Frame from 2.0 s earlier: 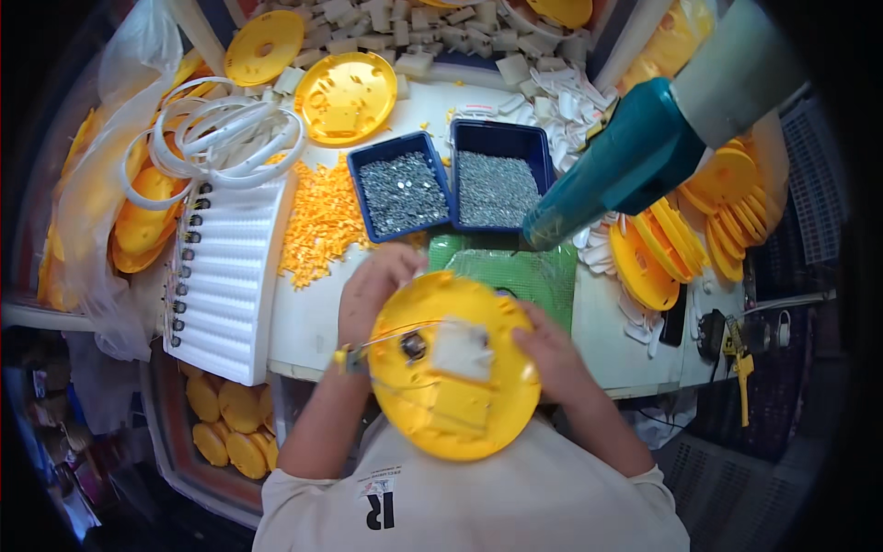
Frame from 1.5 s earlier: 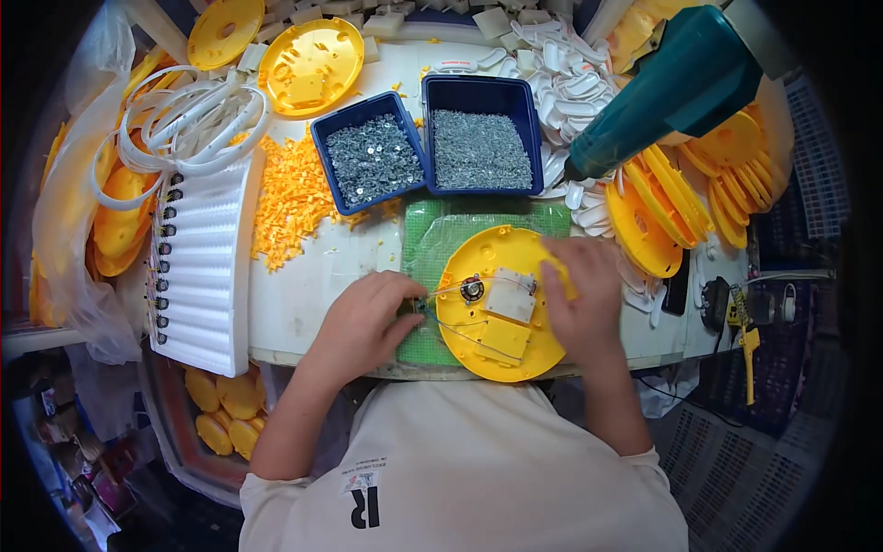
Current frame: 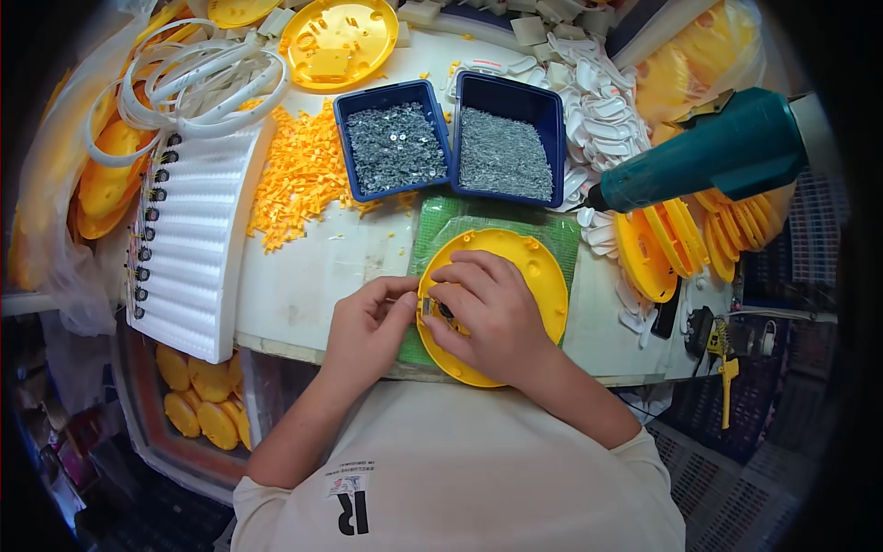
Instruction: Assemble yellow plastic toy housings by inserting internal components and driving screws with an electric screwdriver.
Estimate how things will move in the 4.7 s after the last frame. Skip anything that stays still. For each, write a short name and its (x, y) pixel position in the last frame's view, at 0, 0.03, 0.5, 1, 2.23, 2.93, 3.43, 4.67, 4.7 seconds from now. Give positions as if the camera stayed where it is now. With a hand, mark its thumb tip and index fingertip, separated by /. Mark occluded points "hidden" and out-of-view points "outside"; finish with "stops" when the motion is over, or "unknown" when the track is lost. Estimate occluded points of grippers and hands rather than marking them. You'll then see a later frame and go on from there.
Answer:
yellow round cover with center hole: (688, 235) (688, 235) (688, 235) (688, 235) (688, 235) (683, 214) (718, 244) (463, 281) (466, 273)
left hand: (411, 296)/(417, 285) (412, 298)/(418, 287) (417, 306)/(420, 288) (411, 317)/(451, 300) (411, 308)/(419, 282) (397, 303)/(410, 281) (371, 295)/(378, 265) (131, 35)/(142, 27) (129, 43)/(147, 29)
right hand: (435, 317)/(439, 293) (436, 318)/(440, 295) (435, 324)/(438, 295) (491, 325)/(502, 275) (515, 236)/(508, 210) (693, 223)/(703, 220) (721, 307)/(721, 307) (525, 339)/(510, 300) (524, 335)/(510, 296)

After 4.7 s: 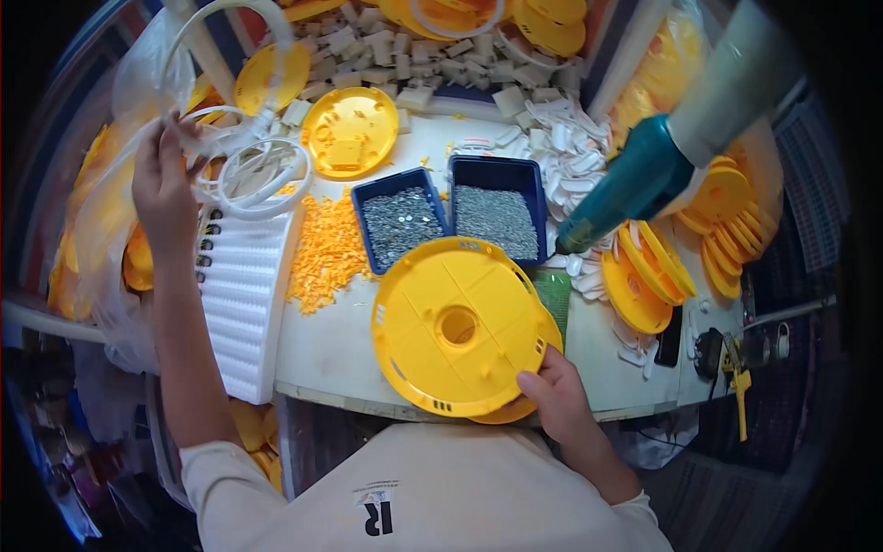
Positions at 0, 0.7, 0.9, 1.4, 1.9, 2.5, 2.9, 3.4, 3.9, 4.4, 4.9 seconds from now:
yellow round cover with center hole: (458, 327) (386, 379) (395, 380) (390, 360) (483, 391) (444, 363) (464, 371) (466, 376) (463, 353) (440, 304) (469, 376)
white plastic ring: (225, 72) (419, 386) (434, 368) (436, 352) (487, 400) (464, 381) (455, 380) (451, 382) (451, 351) (436, 299) (472, 369)
left hand: (173, 134)/(185, 122) (356, 331)/(348, 325) (377, 319)/(373, 325) (318, 337)/(370, 301) (424, 400)/(431, 335) (313, 338)/(381, 313) (314, 350)/(391, 318) (314, 355)/(394, 322) (375, 340)/(381, 314) (336, 296)/(358, 282) (390, 327)/(410, 315)
right hand: (518, 376)/(505, 344) (492, 388)/(477, 358) (521, 360)/(496, 327) (527, 337)/(519, 297) (492, 367)/(510, 330) (547, 328)/(541, 296) (527, 327)/(524, 300) (524, 332)/(522, 302) (521, 341)/(511, 344) (484, 372)/(483, 338) (544, 330)/(517, 317)

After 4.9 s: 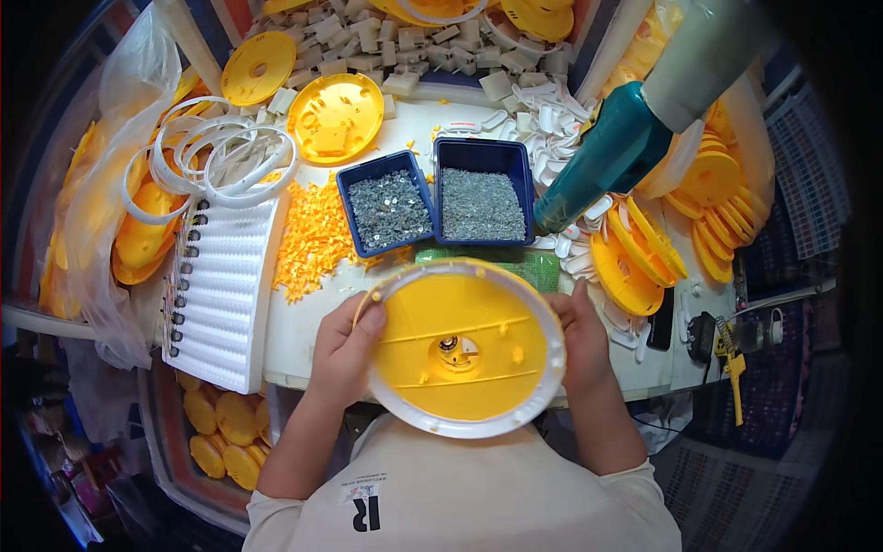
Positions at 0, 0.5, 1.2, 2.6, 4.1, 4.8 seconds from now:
yellow round cover with center hole: (459, 348) (497, 346) (519, 324) (559, 308) (526, 305) (519, 317)
left hand: (379, 307)/(400, 295) (400, 318)/(401, 293) (422, 342)/(418, 345) (426, 333)/(421, 335) (422, 342)/(420, 345) (423, 339)/(418, 324)
right hand: (534, 309)/(507, 297) (528, 365)/(533, 348) (539, 340)/(548, 310) (573, 319)/(582, 296) (444, 354)/(442, 335) (495, 332)/(497, 297)

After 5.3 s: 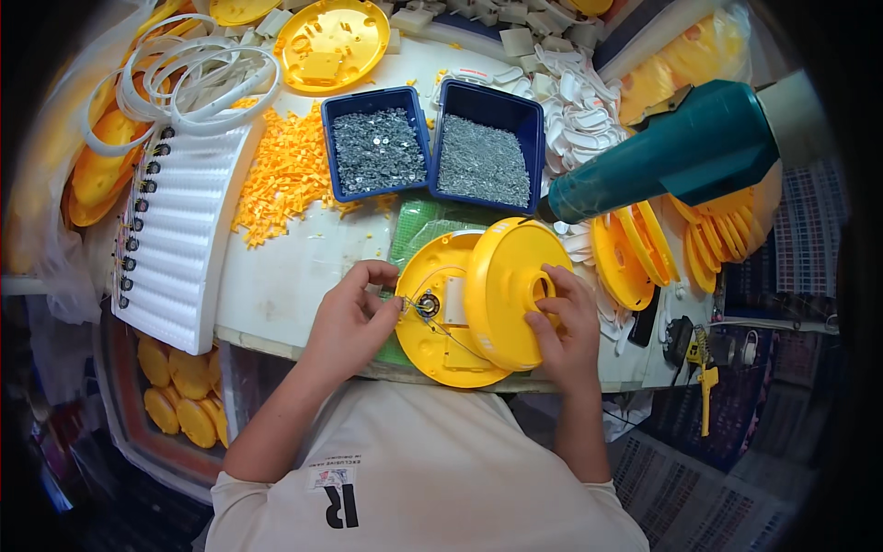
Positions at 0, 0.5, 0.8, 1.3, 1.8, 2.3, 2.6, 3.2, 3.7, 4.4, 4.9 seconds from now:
yellow round base housing with speaker and wires: (455, 310) (455, 310) (461, 305) (473, 294) (486, 281) (501, 282) (470, 287) stops
yellow round cover with center hole: (521, 293) (492, 308) (476, 311) (474, 309) (489, 345) (489, 352) hidden hidden hidden hidden hidden
small white label insert with red text: (455, 243) (455, 243) (455, 243) (455, 243) (513, 290) (464, 328) hidden hidden hidden hidden hidden
left hand: (397, 305)/(394, 278) (398, 306)/(404, 277) (395, 305)/(408, 278) (408, 308)/(411, 279) (440, 354)/(429, 305) (437, 348)/(456, 253) (405, 336)/(429, 325) (434, 269)/(448, 236) (466, 172)/(463, 160) (436, 315)/(432, 305) (439, 251)/(448, 230)
right hand: (532, 317)/(539, 308) (507, 332)/(517, 305) (487, 340)/(486, 303) (485, 335)/(484, 303) (552, 329)/(537, 285) (539, 348)/(551, 292) (501, 354)/(510, 337) (505, 182)/(512, 178) (541, 268)/(543, 259) (528, 238)/(534, 224) (504, 177)/(507, 174)

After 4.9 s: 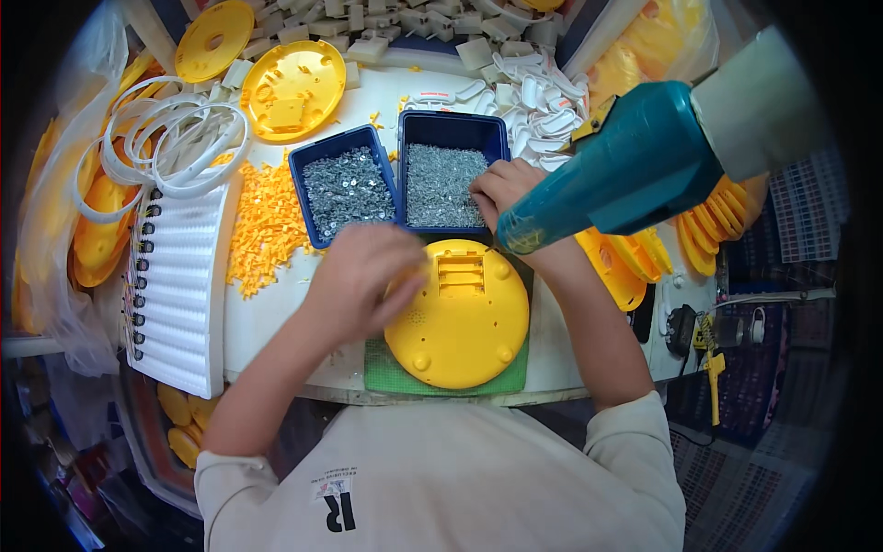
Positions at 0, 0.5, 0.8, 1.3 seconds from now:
left hand: (415, 282)/(419, 262) (437, 199)/(427, 187) (425, 210)/(425, 204) (415, 246)/(411, 238)
right hand: (474, 197)/(476, 194) (483, 210)/(497, 200) (496, 230)/(502, 220) (491, 252)/(492, 247)

